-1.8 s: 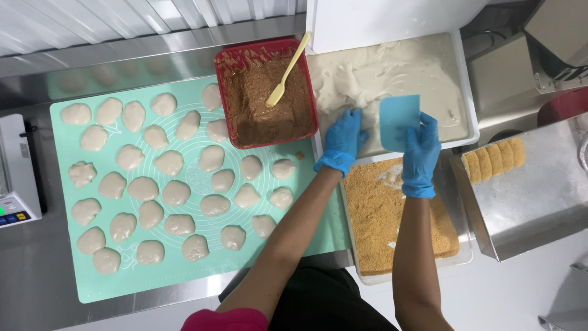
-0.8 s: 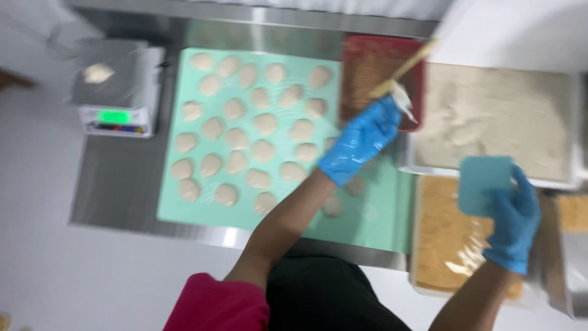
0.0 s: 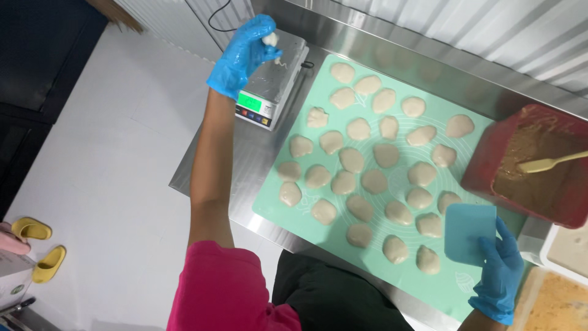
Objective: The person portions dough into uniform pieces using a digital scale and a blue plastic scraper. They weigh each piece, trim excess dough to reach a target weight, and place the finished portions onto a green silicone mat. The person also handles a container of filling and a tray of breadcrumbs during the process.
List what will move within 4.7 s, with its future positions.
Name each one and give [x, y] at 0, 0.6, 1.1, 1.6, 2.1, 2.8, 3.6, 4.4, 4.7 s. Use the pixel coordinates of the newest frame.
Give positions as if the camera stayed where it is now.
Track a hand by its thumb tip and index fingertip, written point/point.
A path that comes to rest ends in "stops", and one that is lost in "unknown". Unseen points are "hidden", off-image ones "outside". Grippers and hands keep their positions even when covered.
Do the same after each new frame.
blue plastic scraper: [469, 234] [437, 212] [427, 210] [424, 208] [423, 208] [424, 215] [409, 213] [403, 212] [398, 209]
small scrap of dough: [270, 40] [250, 33] [236, 29] hidden hidden hidden hidden hidden hidden
irregular lump of dough: [253, 53] [253, 53] [253, 53] [253, 53] [253, 53] [253, 53] [253, 53] [274, 64] [261, 62]
left hand: [266, 30]/[268, 29] [282, 48]/[275, 43] [227, 13]/[224, 25] unknown
right hand: [483, 242]/[495, 222] [449, 217]/[456, 196] [437, 212]/[445, 194] [432, 211]/[441, 194] [433, 211]/[441, 194] [432, 218]/[441, 202] [420, 217]/[426, 199] [413, 216]/[419, 200] [407, 214]/[413, 197]

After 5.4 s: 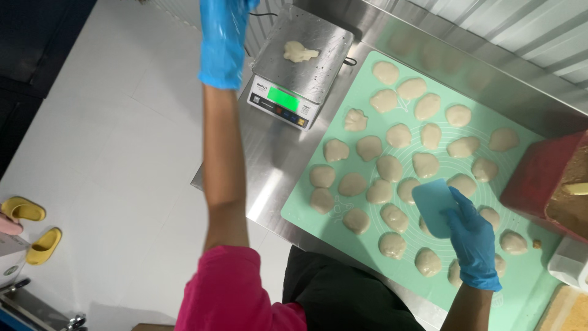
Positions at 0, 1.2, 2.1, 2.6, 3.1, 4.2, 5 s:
blue plastic scraper: [435, 208] outside outside outside outside outside outside
right hand: [447, 213]/[451, 194] outside outside outside outside outside outside

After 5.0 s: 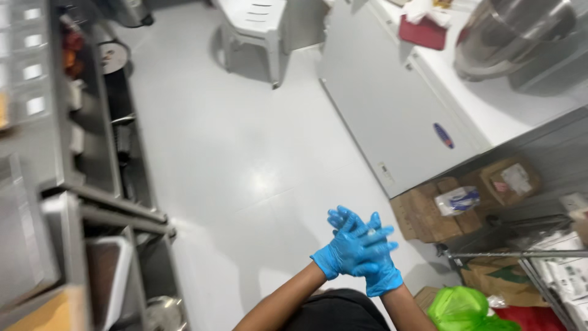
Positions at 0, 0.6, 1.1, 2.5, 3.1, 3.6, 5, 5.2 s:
left hand: [377, 267]/[391, 242] [399, 238]/[403, 215] [416, 246]/[422, 230] [321, 197]/[324, 200] [330, 247]/[323, 249] [238, 317]/[235, 318] outside outside
right hand: [375, 214]/[338, 209] [427, 209]/[420, 181] [422, 221]/[407, 213] [402, 127]/[399, 119] [341, 182]/[332, 179] [235, 276]/[233, 271] outside outside

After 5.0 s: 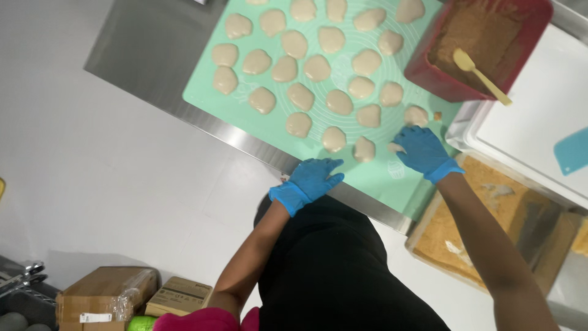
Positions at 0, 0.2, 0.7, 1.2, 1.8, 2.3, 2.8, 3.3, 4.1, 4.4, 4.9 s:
yellow spatula: [481, 76] [481, 76] [481, 76] [481, 76] [481, 76] [511, 58] [495, 57] [476, 73] [474, 103] [515, 108] [506, 76]
round dough portion: [396, 147] [396, 145] [402, 164] [401, 164] [368, 141] [339, 126] [371, 89] [387, 91] [426, 102] [418, 109] [430, 111]
dollop of brown filling: hidden hidden hidden hidden hidden hidden hidden hidden [431, 100] [434, 109] [442, 114]
left hand: [341, 178]/[341, 163] [348, 168]/[351, 156] [391, 173]/[399, 159] [397, 164]/[411, 150] [344, 122]/[375, 122] [328, 121]/[336, 119] [359, 80]/[373, 82] [381, 81]/[390, 81] [425, 82]/[447, 87] [410, 90]/[425, 97] [431, 102]/[449, 98]
right hand: [398, 153]/[395, 142] [396, 151]/[396, 140] [405, 178]/[412, 156] [410, 176]/[412, 163] [399, 140]/[406, 118] [523, 71]/[516, 61] [503, 65]/[501, 63] [486, 78]/[481, 80] [490, 119]/[497, 102] [542, 122]/[548, 110] [457, 118]/[449, 106]

